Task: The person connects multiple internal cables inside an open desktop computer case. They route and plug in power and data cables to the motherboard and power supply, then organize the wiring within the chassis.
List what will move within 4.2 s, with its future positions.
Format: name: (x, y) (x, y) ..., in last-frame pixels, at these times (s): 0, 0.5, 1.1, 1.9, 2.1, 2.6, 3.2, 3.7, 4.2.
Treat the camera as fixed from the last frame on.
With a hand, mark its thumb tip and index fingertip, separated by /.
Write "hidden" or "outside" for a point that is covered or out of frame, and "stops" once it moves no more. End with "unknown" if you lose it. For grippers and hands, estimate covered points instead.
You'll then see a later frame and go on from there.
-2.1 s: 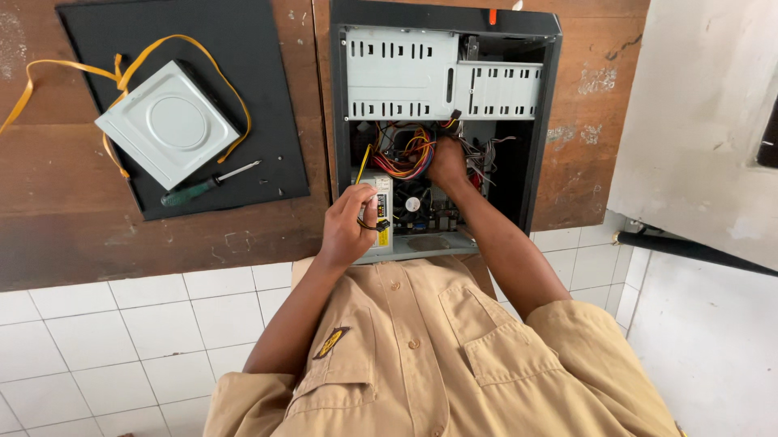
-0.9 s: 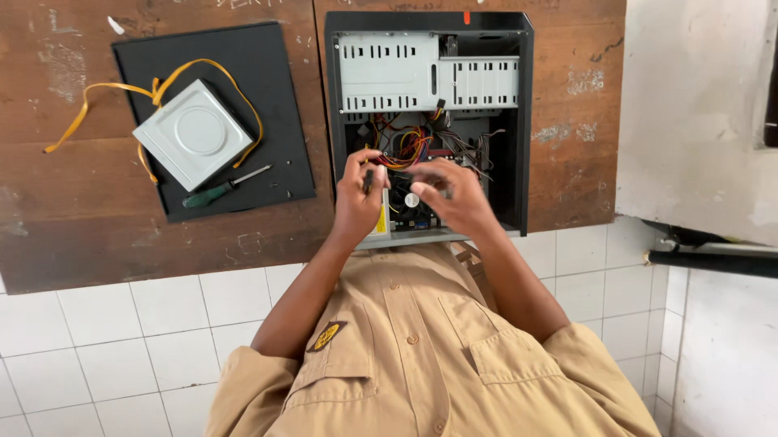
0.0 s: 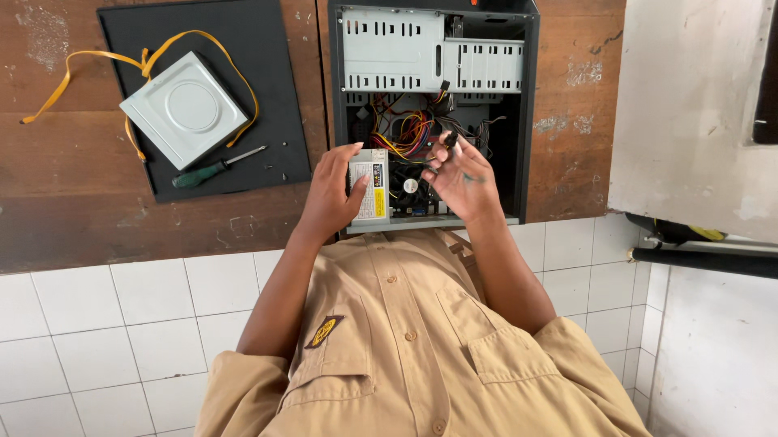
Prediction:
yellow and black power cable with black plug: (413, 159) (421, 157) (418, 158) (420, 159) (412, 161) (408, 167) (402, 164) (403, 166) (401, 173)
right hand: (452, 151)/(442, 139) (471, 151)/(458, 139) (458, 188)/(450, 183) (431, 209)/(427, 203) (423, 211)/(427, 206) (416, 207)/(418, 207) (408, 202)/(411, 203) (416, 202)/(415, 204) (416, 207)/(417, 210)

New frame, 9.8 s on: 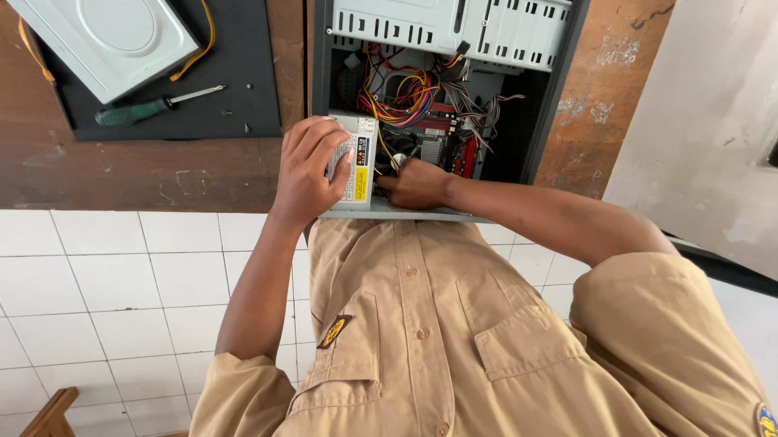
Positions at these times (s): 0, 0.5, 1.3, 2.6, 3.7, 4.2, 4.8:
yellow and black power cable with black plug: (384, 143) (386, 146) (375, 155) (441, 105) stops
bundle of gray and white wires: (475, 109) (475, 109) (475, 109) (482, 117) (479, 113) (464, 128) (445, 134)
left hand: (350, 150)/(349, 138) (350, 150)/(349, 139) (347, 154)/(347, 144) (348, 153)/(351, 147) (359, 149)/(360, 142) (473, 101)/(464, 98) (457, 115)/(458, 102)
right hand: (396, 187)/(396, 191) (394, 187)/(396, 189) (389, 190)/(391, 193) (500, 164)/(504, 154) (488, 92)/(485, 99) (481, 123)/(469, 117) (516, 139)/(509, 127)

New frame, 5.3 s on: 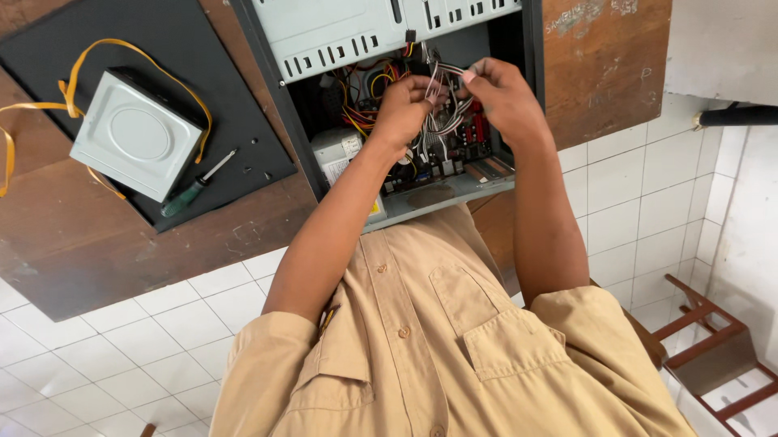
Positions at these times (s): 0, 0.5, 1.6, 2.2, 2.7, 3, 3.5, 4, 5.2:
bundle of gray and white wires: (441, 102) (444, 110) (446, 106) (440, 100) (443, 104) (444, 108) (451, 109) (449, 107) (423, 103)
left hand: (435, 98)/(441, 88) (434, 86)/(447, 86) (406, 134)/(426, 96) (401, 123)/(412, 90) (411, 123)/(413, 106) (429, 117)/(418, 92) (440, 107)/(449, 95) (429, 121)/(435, 99) (404, 135)/(417, 109)
right hand: (467, 73)/(468, 87) (474, 101)/(463, 113) (489, 120)/(490, 123) (490, 104)/(493, 118) (491, 115)/(476, 102) (468, 135)/(458, 127) (491, 114)/(479, 119) (490, 114)/(476, 114) (444, 86)/(454, 88)

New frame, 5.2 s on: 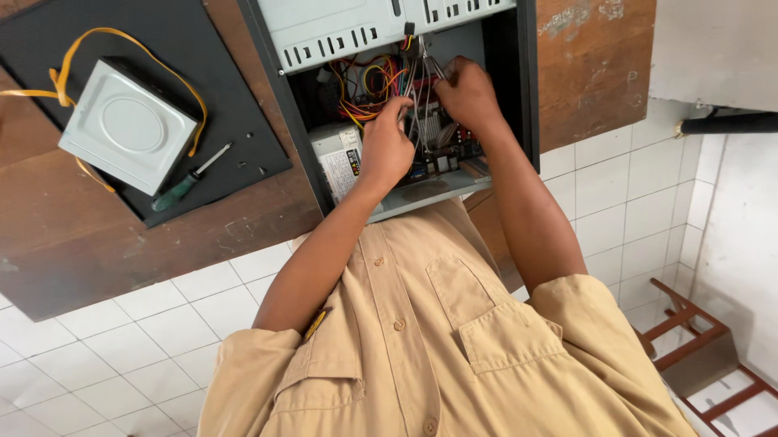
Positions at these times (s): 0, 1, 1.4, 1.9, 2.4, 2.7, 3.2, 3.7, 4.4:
bundle of gray and white wires: (419, 97) (417, 111) (407, 99) (410, 96) (418, 92) (441, 78) (458, 89) (457, 88) (437, 101)
left hand: (400, 129)/(413, 104) (420, 118)/(403, 98) (402, 118)/(395, 85) (410, 133)/(403, 101) (420, 142)/(415, 96) (414, 145)/(426, 94) (462, 91)/(477, 99) (456, 92)/(462, 92) (427, 105)/(413, 86)
right hand: (439, 82)/(449, 85) (417, 173)/(422, 126) (413, 102)/(438, 92) (460, 78)/(464, 65) (453, 70)/(464, 84) (469, 80)/(453, 83) (457, 97)/(445, 98) (491, 100)/(482, 113) (483, 66)/(473, 79)

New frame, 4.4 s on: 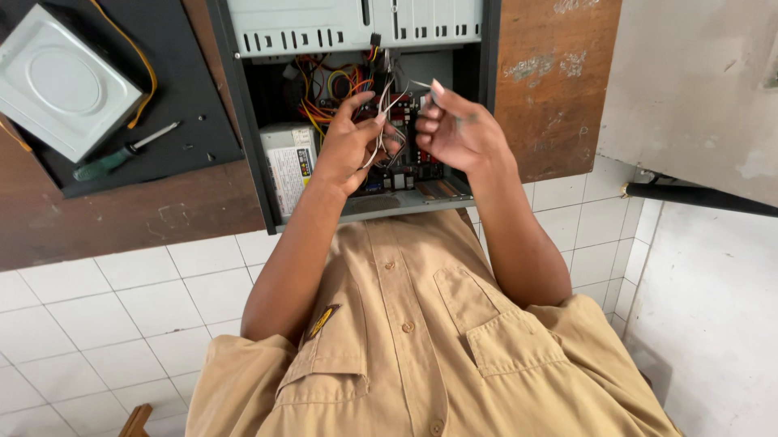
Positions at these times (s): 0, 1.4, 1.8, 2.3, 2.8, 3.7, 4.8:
left hand: (382, 118)/(372, 97) (392, 108)/(403, 113) (396, 109)/(406, 115) (396, 134)/(402, 104) (395, 135)/(399, 105) (389, 131)/(397, 105) (384, 122)/(393, 99)
right hand: (437, 88)/(427, 100) (426, 78)/(408, 106) (408, 100)/(407, 116) (425, 117)/(422, 122) (417, 131)/(417, 139) (401, 142)/(400, 138) (399, 123)/(413, 130)

